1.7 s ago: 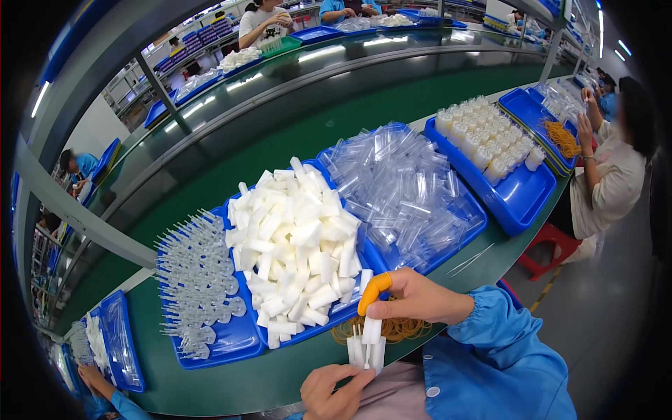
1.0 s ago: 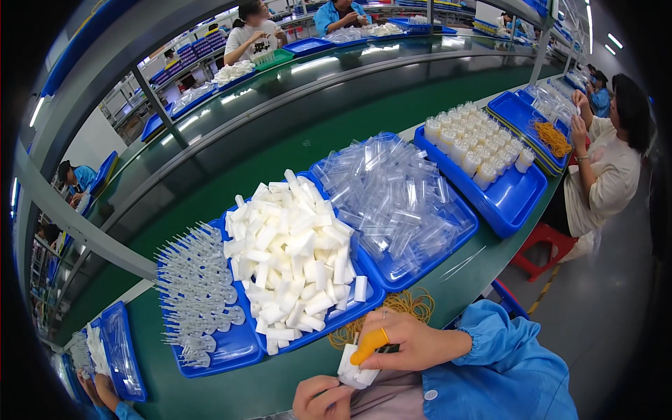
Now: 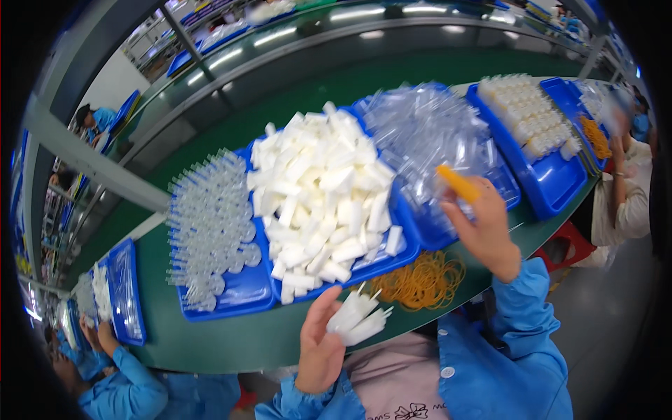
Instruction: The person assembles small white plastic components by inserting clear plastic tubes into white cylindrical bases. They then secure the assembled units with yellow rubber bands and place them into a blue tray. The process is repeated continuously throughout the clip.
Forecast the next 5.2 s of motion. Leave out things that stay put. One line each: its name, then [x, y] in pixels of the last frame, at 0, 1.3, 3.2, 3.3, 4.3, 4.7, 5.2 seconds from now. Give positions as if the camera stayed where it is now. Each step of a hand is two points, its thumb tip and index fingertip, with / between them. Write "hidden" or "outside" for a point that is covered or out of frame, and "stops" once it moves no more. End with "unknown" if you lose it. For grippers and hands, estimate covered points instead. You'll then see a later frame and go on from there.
white pronged plastic base assembly: [357, 319] [366, 316] [382, 316] [383, 315] [373, 303] [379, 308] [384, 312]
clear plastic tube: [445, 189] [407, 292] [390, 321] [390, 320] hidden hidden hidden
clear plastic tube: hidden hidden hidden hidden [432, 259] [413, 280] [418, 285]
left hand: [337, 338]/[331, 290] [362, 342]/[349, 305] [372, 339]/[359, 307] [373, 340]/[359, 307] [368, 331]/[343, 289] [380, 337]/[359, 298] [382, 340]/[363, 300]
right hand: [445, 210]/[443, 183] [419, 305]/[413, 245] [410, 323]/[412, 303] [411, 324]/[413, 303] [442, 263]/[431, 243] [427, 274]/[412, 261] [427, 286]/[415, 268]

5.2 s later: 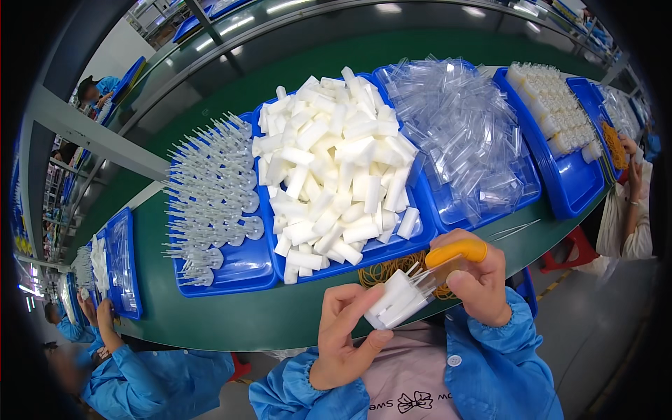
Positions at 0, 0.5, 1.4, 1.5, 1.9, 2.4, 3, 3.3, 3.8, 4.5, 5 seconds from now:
white pronged plastic base assembly: [396, 301] [400, 300] [402, 299] [402, 298] [406, 293] [397, 286] [401, 292] [388, 287] [385, 284] [398, 293] [401, 293]
clear plastic tube: [436, 275] [438, 270] [436, 277] [436, 276] [441, 272] [434, 273] [409, 300] hidden hidden hidden hidden
clear plastic tube: hidden hidden hidden hidden hidden hidden hidden hidden [470, 187] [438, 264] [431, 278]
left hand: [391, 331]/[375, 287] [395, 332]/[381, 289] [394, 327]/[389, 292] [394, 327]/[391, 291] [400, 318]/[390, 286] [387, 316]/[372, 282] [396, 321]/[377, 288] [381, 319]/[360, 283] [379, 317]/[354, 278] [401, 324]/[378, 285] [397, 316]/[383, 288]
right hand: [446, 278]/[434, 257] [447, 267]/[432, 256] [446, 276]/[433, 258] [446, 275]/[432, 257] [449, 272]/[438, 251] [445, 272]/[452, 247] [424, 301]/[434, 280] [456, 210]/[451, 192] [465, 197]/[466, 176] [450, 268]/[445, 241] [451, 276]/[443, 251]

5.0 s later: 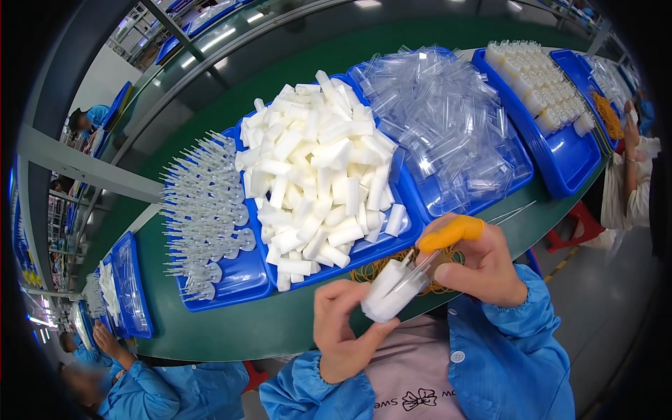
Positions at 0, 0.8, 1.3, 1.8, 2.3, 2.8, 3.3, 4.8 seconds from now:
white pronged plastic base assembly: [392, 292] [393, 301] [371, 284] [377, 289] [387, 296] [396, 301] stops
clear plastic tube: [417, 275] [400, 310] hidden hidden hidden hidden hidden hidden
clear plastic tube: hidden hidden hidden [430, 224] [429, 268] [434, 278] [438, 292] [403, 308]
left hand: [391, 315]/[371, 288] [388, 334]/[365, 303] [367, 316]/[339, 287] [375, 323]/[344, 298] [388, 330]/[355, 290] [398, 329]/[375, 292] [398, 328]/[388, 296] [389, 329]/[365, 297]
right hand: [437, 272]/[427, 247] [421, 312]/[425, 295] [411, 177]/[409, 153] [442, 224]/[438, 170] [450, 276]/[435, 181] [458, 286]/[454, 196] [460, 301]/[460, 228] [425, 312]/[429, 287]

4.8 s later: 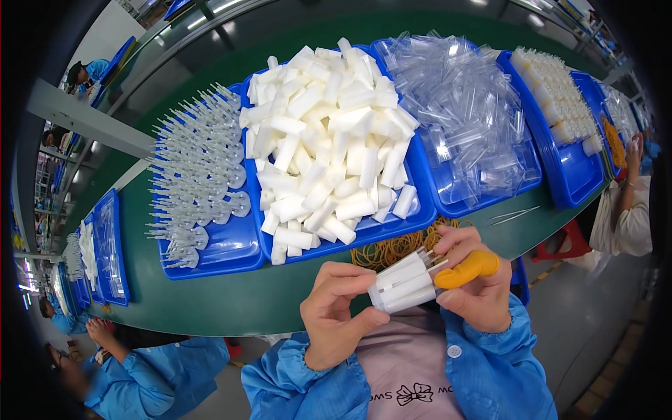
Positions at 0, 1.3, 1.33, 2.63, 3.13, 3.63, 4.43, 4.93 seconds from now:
white pronged plastic base assembly: [403, 285] [395, 276] [396, 277] [420, 282] [413, 293] [393, 306] [315, 301] [343, 298]
clear plastic tube: hidden [463, 234] [460, 236] [448, 261] hidden hidden hidden hidden
left hand: [391, 316]/[370, 280] [386, 308]/[362, 278] [387, 309]/[362, 279] [414, 320]/[397, 258] [401, 298]/[424, 270] [370, 306]/[396, 280] [352, 319]/[335, 257] [389, 301]/[368, 265]
right hand: [433, 301]/[440, 275] [489, 220]/[479, 195] [487, 219]/[478, 195] [461, 258]/[454, 236] [419, 327]/[413, 252] [392, 327]/[375, 295] [388, 268]/[396, 260] [385, 310]/[383, 294]

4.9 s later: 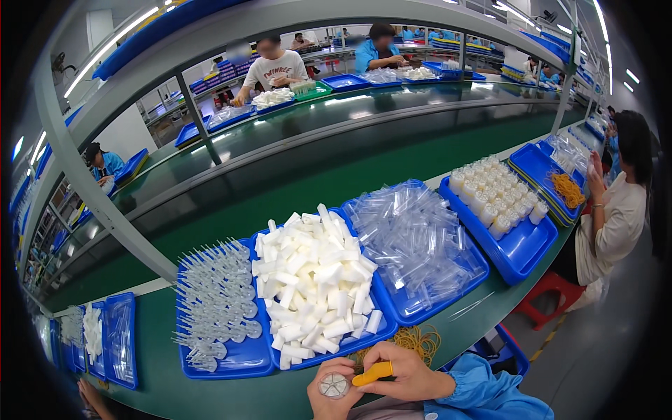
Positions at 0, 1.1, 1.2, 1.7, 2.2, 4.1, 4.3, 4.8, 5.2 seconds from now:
white pronged plastic base assembly: [334, 386] [332, 391] [330, 392] [306, 382] [333, 395] [347, 418] [370, 410] [357, 397] [342, 401]
yellow rubber band: [354, 378] [353, 383] [353, 384] [344, 385] [355, 390] [379, 398] [374, 389] [380, 398] [379, 397]
left hand: [369, 386]/[350, 364] [361, 388]/[333, 359] [359, 388]/[333, 359] [338, 382]/[313, 353] [370, 394]/[332, 357] outside/[353, 380] [384, 411]/[370, 376] [380, 400]/[374, 378] [373, 412]/[364, 397]
right hand: [364, 389]/[361, 378] [365, 385]/[369, 375] [364, 387]/[367, 377] [361, 393]/[361, 384] [367, 390]/[364, 382] [403, 387]/[408, 390] [399, 378]/[394, 389] outside/[368, 419] [394, 400]/[392, 386]

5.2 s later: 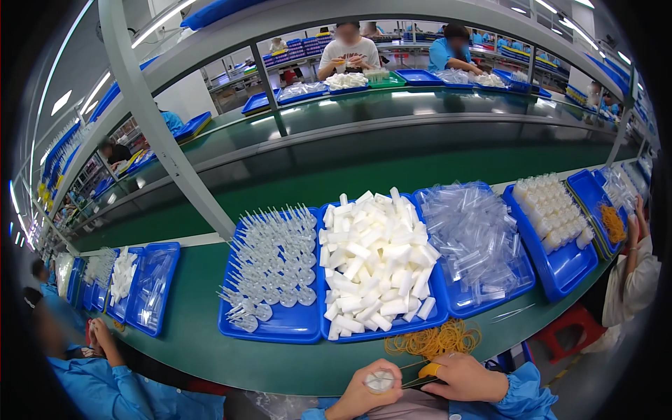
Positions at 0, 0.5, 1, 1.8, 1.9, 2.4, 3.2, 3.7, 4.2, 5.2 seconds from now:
white pronged plastic base assembly: [379, 381] [386, 387] [397, 363] [382, 360] [383, 357] [395, 359] [412, 370] [410, 372] [413, 373] [406, 374]
yellow rubber band: [414, 383] [422, 378] [392, 372] [385, 362] [386, 360] [395, 365] [404, 376] [404, 377] [406, 381] [399, 378]
metal tweezers: [514, 312] [514, 312] [514, 312] [514, 312] [521, 326] [534, 313] [474, 316] [456, 327] stops
left hand: [405, 397]/[401, 380] [416, 387]/[407, 360] [419, 385]/[407, 335] [374, 359]/[382, 339] [370, 353]/[384, 335] [404, 369]/[406, 338] [420, 380]/[418, 344] [415, 380]/[415, 344] [409, 382]/[416, 349] [421, 384]/[418, 351]
right hand: [425, 390]/[427, 375] [459, 372]/[438, 350] [450, 371]/[460, 345] [513, 351]/[509, 330] [514, 355]/[511, 337] [545, 322]/[545, 315] [462, 348]/[458, 339] [434, 357]/[434, 354] [436, 355]/[435, 357] [433, 360]/[435, 363]

